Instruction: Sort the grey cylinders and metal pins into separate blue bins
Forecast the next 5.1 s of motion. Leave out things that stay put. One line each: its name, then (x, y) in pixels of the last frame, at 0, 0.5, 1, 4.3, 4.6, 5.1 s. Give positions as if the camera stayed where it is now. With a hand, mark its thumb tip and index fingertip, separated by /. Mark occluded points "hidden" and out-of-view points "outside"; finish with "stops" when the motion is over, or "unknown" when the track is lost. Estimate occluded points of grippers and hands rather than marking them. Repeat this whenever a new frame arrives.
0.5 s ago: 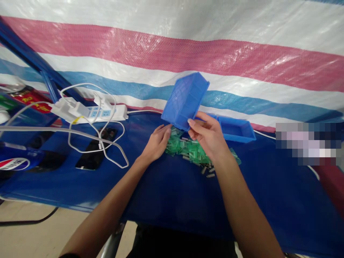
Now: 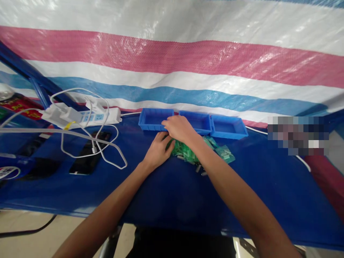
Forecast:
left hand: (174, 142)/(176, 139) (174, 136)/(168, 121) (174, 131)/(174, 126) (184, 139)/(188, 139) stops
right hand: (166, 126)/(165, 128) (193, 121)/(189, 121) (212, 130)/(211, 124) (226, 142)/(229, 155) (211, 143)/(213, 152) (215, 142)/(217, 152)

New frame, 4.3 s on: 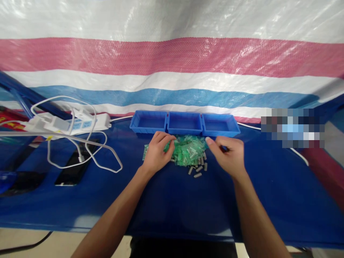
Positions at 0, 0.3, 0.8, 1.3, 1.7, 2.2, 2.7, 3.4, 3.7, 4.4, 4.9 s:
small green bag of pins: hidden hidden hidden (190, 139) (195, 129) (195, 142) (198, 142) (167, 128) (157, 124) stops
left hand: (173, 141)/(177, 141) (174, 142)/(178, 142) (174, 141)/(178, 142) (185, 141)/(188, 134) (188, 131)/(191, 130) (192, 140)/(189, 141) (194, 142)/(193, 139) (171, 126)/(173, 123) (184, 139)/(186, 136) (192, 145)/(192, 140) (194, 141)/(190, 139)
right hand: (214, 141)/(219, 155) (201, 143)/(203, 153) (205, 142)/(208, 152) (207, 140)/(208, 152) (207, 140)/(208, 137) (199, 145)/(200, 147) (201, 143)/(201, 144) (192, 148)/(197, 137) (192, 147)/(199, 136) (205, 138)/(209, 137) (203, 142)/(210, 135)

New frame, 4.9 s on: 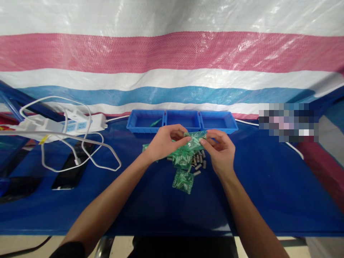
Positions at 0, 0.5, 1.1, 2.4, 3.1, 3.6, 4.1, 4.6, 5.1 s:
small green bag of pins: (196, 140) (161, 117) (155, 120) stops
small green bag of pins: (183, 181) (183, 181) (183, 181) (193, 144) (175, 130) (142, 123) stops
small green bag of pins: hidden hidden hidden hidden hidden hidden (208, 135) (198, 142) (162, 118)
left hand: (192, 140)/(188, 138) (162, 121)/(164, 120) (179, 136)/(179, 137) (197, 150)/(193, 148) (178, 128)/(183, 128) (173, 130)/(176, 124) (190, 144)/(193, 139) (196, 144)/(192, 141) (169, 124)/(169, 125)
right hand: (201, 141)/(209, 134) (201, 140)/(204, 135) (206, 136)/(207, 134) (205, 141)/(201, 139) (201, 140)/(201, 139) (205, 145)/(201, 134) (211, 139)/(207, 134) (201, 142)/(206, 134) (203, 138)/(205, 133)

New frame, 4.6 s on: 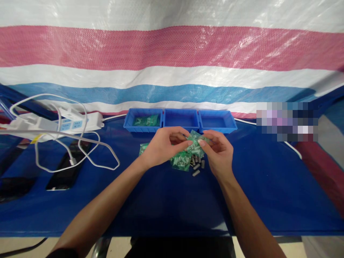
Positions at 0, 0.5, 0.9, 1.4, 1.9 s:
small green bag of pins: (196, 142) (160, 118) (156, 122) (144, 119) (144, 119)
left hand: (194, 145)/(190, 141) (166, 123)/(167, 124) (161, 121)/(162, 117) (181, 143)/(184, 140) (184, 140)/(187, 132)

